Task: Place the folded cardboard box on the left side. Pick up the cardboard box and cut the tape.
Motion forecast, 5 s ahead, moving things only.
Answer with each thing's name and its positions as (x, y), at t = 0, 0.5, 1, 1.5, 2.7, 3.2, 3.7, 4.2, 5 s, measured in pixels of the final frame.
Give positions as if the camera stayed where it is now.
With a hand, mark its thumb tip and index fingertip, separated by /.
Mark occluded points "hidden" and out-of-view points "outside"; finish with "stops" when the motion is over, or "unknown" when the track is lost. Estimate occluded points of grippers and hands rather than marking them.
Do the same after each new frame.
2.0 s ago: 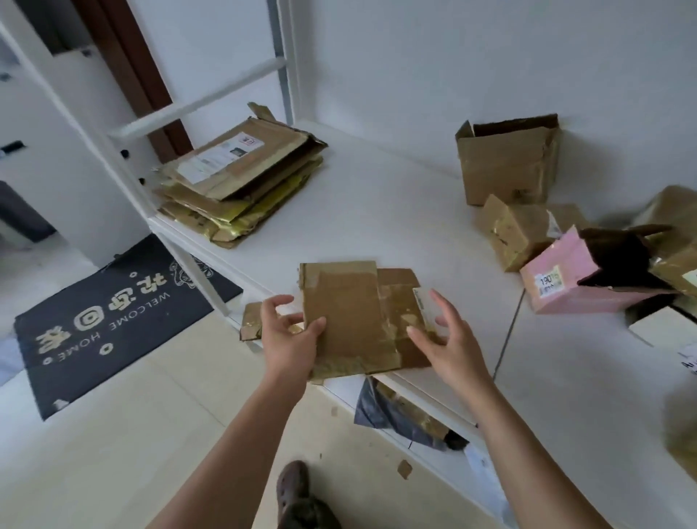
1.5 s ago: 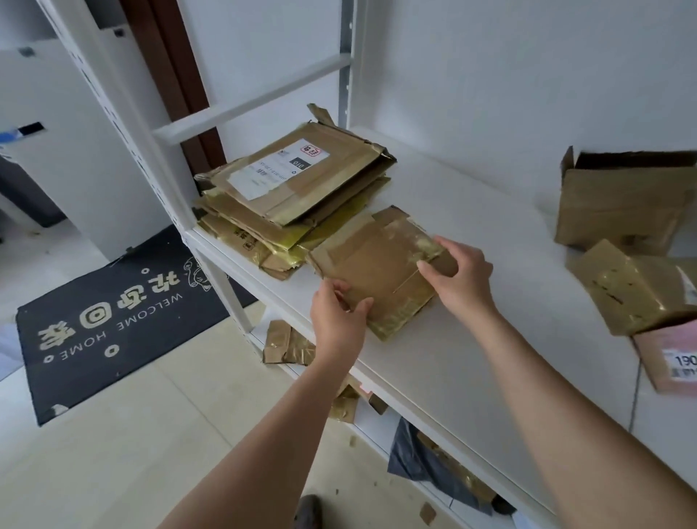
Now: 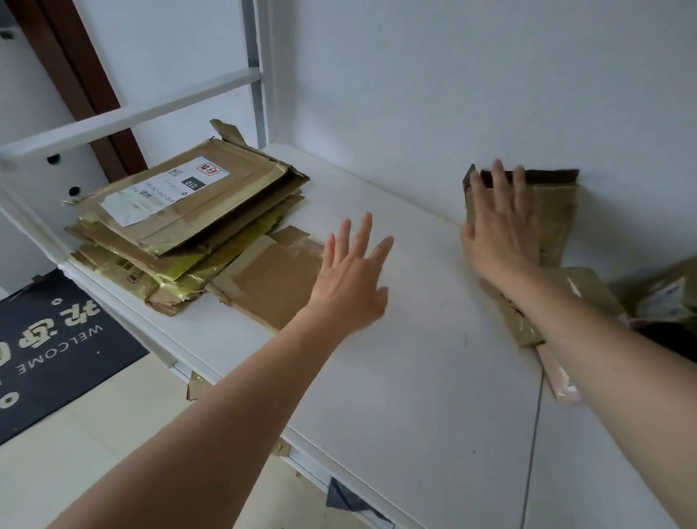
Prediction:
small brown cardboard box with white label: (528, 218) (494, 216) (436, 284) outside outside outside outside outside outside
left hand: (382, 282)/(389, 229) (387, 296)/(395, 239) (393, 349)/(359, 267) outside/(541, 432) outside/(629, 494) outside/(622, 496) outside/(616, 496) (635, 528)/(605, 484) outside/(594, 524)
right hand: (468, 221)/(478, 172) (520, 215)/(505, 207) (547, 309)/(554, 315) outside outside outside outside outside outside

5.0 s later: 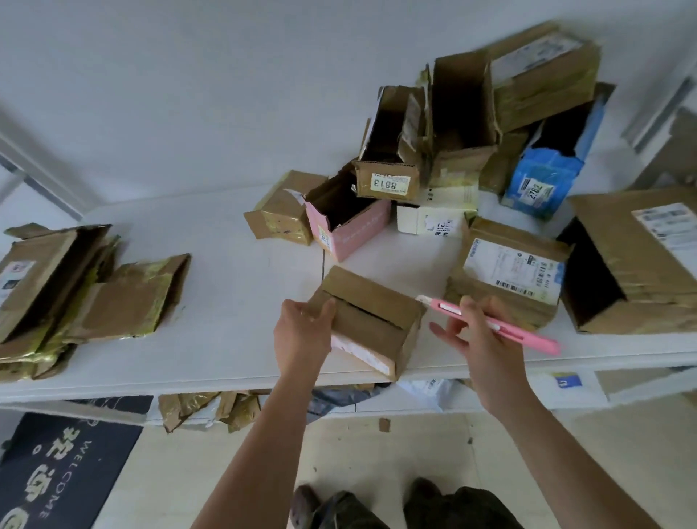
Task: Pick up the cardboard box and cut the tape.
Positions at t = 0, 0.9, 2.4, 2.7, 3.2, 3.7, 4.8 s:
small brown cardboard box with white label: (365, 323) (375, 307) (371, 308) (372, 308) (371, 308) (355, 314) (351, 329)
pink utility knife: (490, 324) (464, 309) (459, 313) (477, 344) (463, 336) (494, 338) (450, 325)
left hand: (328, 296)/(311, 311) (377, 321)/(346, 275) (376, 320)/(347, 274) (377, 320)/(347, 274) (377, 320)/(347, 274) (381, 302)/(323, 284) (361, 327)/(350, 279)
right hand: (460, 301)/(467, 323) (431, 286)/(431, 292) (425, 288)/(431, 298) (432, 319)/(440, 326) (421, 308)/(427, 315) (448, 311)/(456, 319) (421, 299)/(421, 306)

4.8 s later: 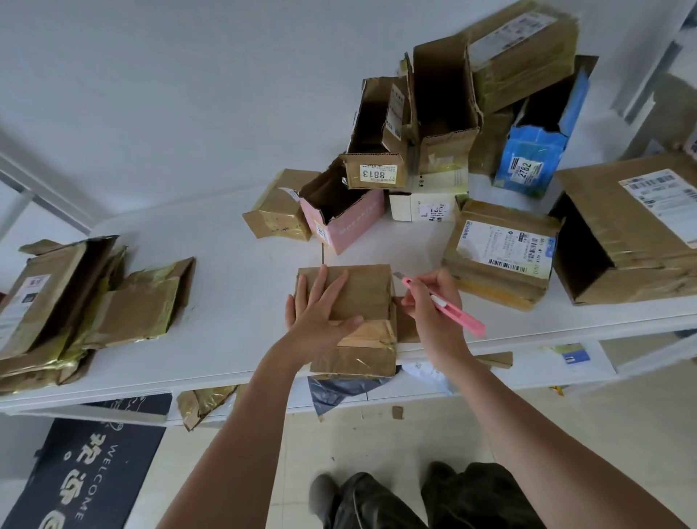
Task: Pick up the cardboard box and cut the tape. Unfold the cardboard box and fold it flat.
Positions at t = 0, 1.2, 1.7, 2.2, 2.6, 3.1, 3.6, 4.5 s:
small brown cardboard box with white label: (351, 316) (349, 313) (351, 313) (347, 316) (328, 323) (329, 323) (330, 322) (329, 295)
pink utility knife: (443, 304) (439, 317) (495, 251) (496, 242) stops
left hand: (360, 314)/(346, 269) (362, 313)/(347, 269) (361, 312)/(346, 268) (349, 303)/(342, 284) (310, 305)/(293, 311) (308, 309)/(292, 311) (307, 309)/(292, 309) (300, 332)/(291, 291)
right hand: (414, 282)/(415, 289) (407, 294)/(411, 302) (509, 241)/(514, 222) (377, 266)/(365, 247) (342, 304)/(344, 275) (331, 304)/(341, 271) (340, 280)/(350, 302) (358, 247)/(364, 260)

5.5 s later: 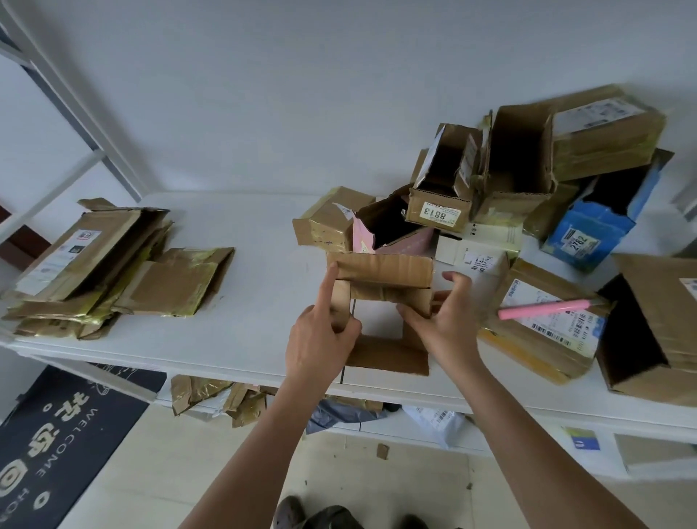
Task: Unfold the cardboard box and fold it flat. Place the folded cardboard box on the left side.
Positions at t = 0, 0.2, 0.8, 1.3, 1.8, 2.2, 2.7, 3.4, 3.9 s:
small brown cardboard box with white label: (381, 313) (381, 313) (378, 317) (381, 313) (378, 305) (351, 344) (348, 352) (341, 354) (210, 296)
left hand: (353, 313)/(329, 260) (354, 319)/(330, 268) (349, 315)/(323, 265) (326, 312)/(311, 265) (315, 298)/(315, 277) (279, 338)/(302, 340) (312, 381)/(309, 328) (292, 341)/(292, 340) (179, 321)/(144, 324)
right hand: (396, 305)/(440, 273) (396, 304)/(441, 277) (400, 317)/(433, 270) (394, 315)/(435, 270) (408, 315)/(419, 274) (421, 371)/(370, 355) (365, 348)/(369, 320) (376, 344)/(376, 325) (234, 307)/(256, 271)

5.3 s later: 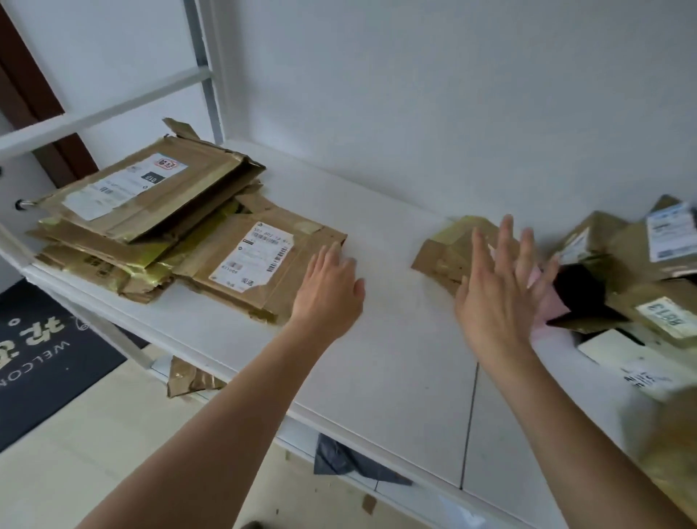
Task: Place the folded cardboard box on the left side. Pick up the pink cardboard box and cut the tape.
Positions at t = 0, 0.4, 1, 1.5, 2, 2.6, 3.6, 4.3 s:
pink utility knife: outside outside outside outside outside (671, 446) outside outside
pink cardboard box: (561, 297) (543, 314) (552, 424) (584, 473) (579, 470) (580, 481) (573, 475) (569, 474)
left hand: (358, 273)/(350, 261) (436, 334)/(429, 317) (586, 394)/(551, 363) (592, 439)/(611, 401) (595, 445)/(565, 393) (592, 433)/(574, 417) (584, 426)/(570, 411) (590, 428)/(568, 409)
right hand: (472, 286)/(484, 235) (561, 344)/(562, 350) (619, 504)/(608, 499) outside outside (658, 430)/(659, 432) (686, 479)/outside outside

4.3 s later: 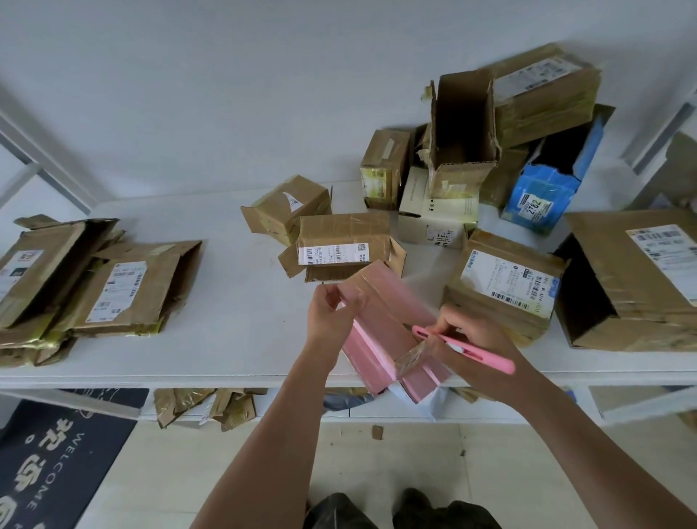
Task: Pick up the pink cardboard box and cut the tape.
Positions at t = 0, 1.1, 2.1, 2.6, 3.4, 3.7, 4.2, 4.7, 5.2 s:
pink utility knife: (465, 349) (425, 313) (443, 323) (457, 337) (421, 347) (433, 371) (390, 320) (383, 327) (381, 326)
pink cardboard box: (384, 329) (348, 323) (353, 324) (356, 324) (345, 328) (360, 330) (310, 316) (302, 326) (306, 325)
left hand: (362, 293)/(346, 288) (315, 308)/(319, 284) (352, 320)/(332, 286) (356, 315)/(333, 286) (333, 301)/(306, 279) (354, 302)/(317, 285) (296, 292)/(247, 300) (288, 309)/(268, 287) (289, 309)/(267, 287)
right hand: (424, 336)/(441, 344) (402, 291)/(403, 295) (415, 305)/(417, 313) (424, 316)/(425, 322) (410, 313)/(411, 320) (422, 340)/(426, 348) (374, 291)/(379, 299) (359, 305)/(364, 313) (356, 306)/(363, 316)

